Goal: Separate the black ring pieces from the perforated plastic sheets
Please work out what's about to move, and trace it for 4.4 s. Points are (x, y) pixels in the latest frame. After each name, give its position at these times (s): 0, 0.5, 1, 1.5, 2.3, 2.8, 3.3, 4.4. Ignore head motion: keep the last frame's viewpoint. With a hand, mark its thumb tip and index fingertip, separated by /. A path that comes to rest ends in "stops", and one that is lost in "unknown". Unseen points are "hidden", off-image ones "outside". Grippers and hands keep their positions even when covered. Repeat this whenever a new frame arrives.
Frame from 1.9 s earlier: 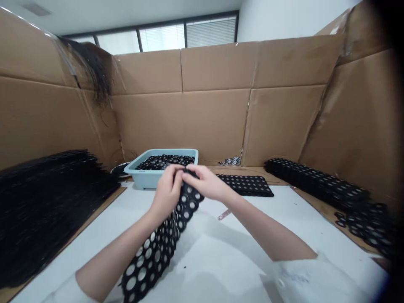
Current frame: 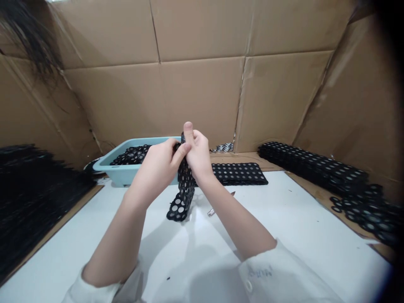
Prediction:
black perforated ring sheet: (185, 183) (181, 185) (179, 182) (185, 180) (183, 185) (176, 190) (175, 186) (168, 185)
right hand: (186, 123)/(186, 142) (175, 130)/(184, 145) (166, 140)/(170, 136) (171, 134)/(170, 138) (177, 136)/(180, 140) (165, 135)/(172, 148) (164, 137)/(172, 146) (162, 148)/(173, 146)

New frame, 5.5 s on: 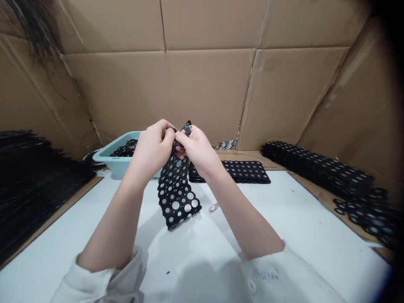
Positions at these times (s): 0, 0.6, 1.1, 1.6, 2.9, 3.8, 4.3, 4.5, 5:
black perforated ring sheet: (175, 181) (180, 186) (183, 187) (176, 186) (178, 172) (173, 173) (167, 170) (169, 170) (173, 167)
left hand: (173, 132)/(179, 137) (181, 134)/(179, 144) (180, 134)/(180, 145) (162, 128)/(169, 136) (172, 129)/(171, 143) (177, 131)/(171, 145) (168, 123)/(164, 145) (159, 122)/(156, 143) (181, 142)/(177, 141)
right hand: (173, 134)/(182, 134) (171, 138)/(181, 139) (171, 135)/(183, 141) (169, 136)/(177, 145) (176, 131)/(188, 135) (180, 145)/(176, 140) (179, 142)/(178, 134) (184, 140)/(180, 131) (185, 140)/(180, 129)

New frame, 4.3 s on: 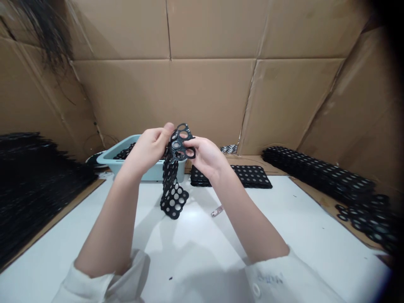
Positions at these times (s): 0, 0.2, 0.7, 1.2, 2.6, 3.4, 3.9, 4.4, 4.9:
black perforated ring sheet: (172, 173) (174, 173) (178, 170) (180, 155) (185, 162) (185, 168) (175, 160) (181, 175) (185, 165)
left hand: (174, 127)/(169, 148) (165, 125)/(161, 146) (186, 145)/(182, 144) (160, 130)/(169, 120) (188, 133)/(182, 137) (181, 132)/(184, 133) (156, 119)/(157, 122) (174, 124)/(172, 138) (183, 128)/(180, 139)
right hand: (184, 145)/(183, 137) (188, 143)/(185, 134) (190, 143)/(185, 133) (188, 145)/(188, 131) (195, 126)/(196, 131) (188, 133)/(191, 129) (180, 137)/(185, 134) (182, 132)/(182, 134) (188, 127)/(190, 128)

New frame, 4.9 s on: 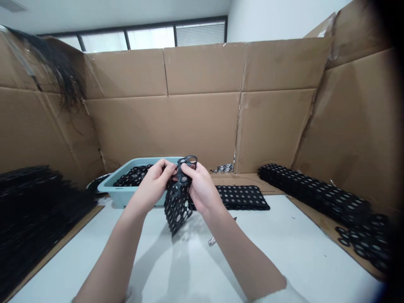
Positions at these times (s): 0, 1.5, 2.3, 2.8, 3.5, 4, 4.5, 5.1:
black perforated ring sheet: (179, 198) (184, 184) (187, 194) (195, 226) (203, 256) (199, 253) (204, 249) (205, 250)
pink pen-like craft knife: (215, 239) (215, 239) (215, 239) (223, 234) (248, 214) (251, 216) (253, 218) (252, 224)
left hand: (176, 163)/(174, 172) (146, 157)/(150, 162) (187, 178)/(186, 181) unknown
right hand: (181, 163)/(182, 163) (188, 159)/(188, 160) (197, 158)/(196, 161) (228, 250)/(220, 239) (238, 225)/(238, 221) (251, 204)/(255, 210) (243, 213)/(242, 219) (241, 216)/(243, 225)

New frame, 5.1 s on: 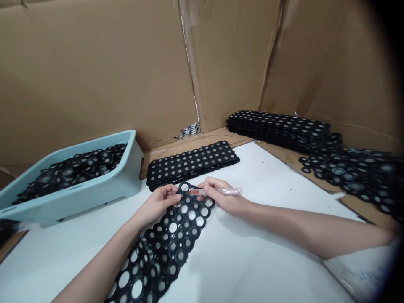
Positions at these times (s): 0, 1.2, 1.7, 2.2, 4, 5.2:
black perforated ring sheet: (161, 248) (154, 266) (149, 277) (159, 295) outside hidden
pink pen-like craft knife: (216, 192) (203, 203) (213, 205) (203, 218) (200, 210) hidden
left hand: (183, 195)/(180, 198) (186, 202)/(179, 204) (184, 207)/(180, 200) (187, 211)/(190, 206) (105, 241)/(108, 228) unknown
right hand: (203, 187)/(207, 197) (198, 200)/(201, 205) (200, 200)/(205, 209) (195, 208)/(200, 214) (202, 203)/(200, 206) unknown

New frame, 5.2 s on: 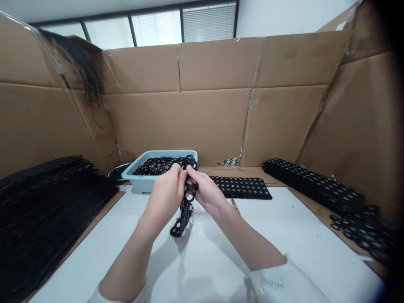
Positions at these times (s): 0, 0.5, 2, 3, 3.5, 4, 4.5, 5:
black perforated ring sheet: (186, 202) (185, 201) (197, 193) (190, 198) (195, 197) (198, 185) stops
left hand: (183, 170)/(182, 180) (189, 168)/(189, 179) (140, 153)/(139, 147) (181, 162)/(175, 168) (163, 166)/(160, 165) (198, 172)/(194, 181) (193, 170)/(191, 181) (163, 169)/(158, 167)
right hand: (188, 166)/(188, 178) (189, 167)/(187, 181) (199, 168)/(203, 167) (190, 170)/(192, 174) (195, 166)/(196, 171) (199, 162)/(201, 163) stops

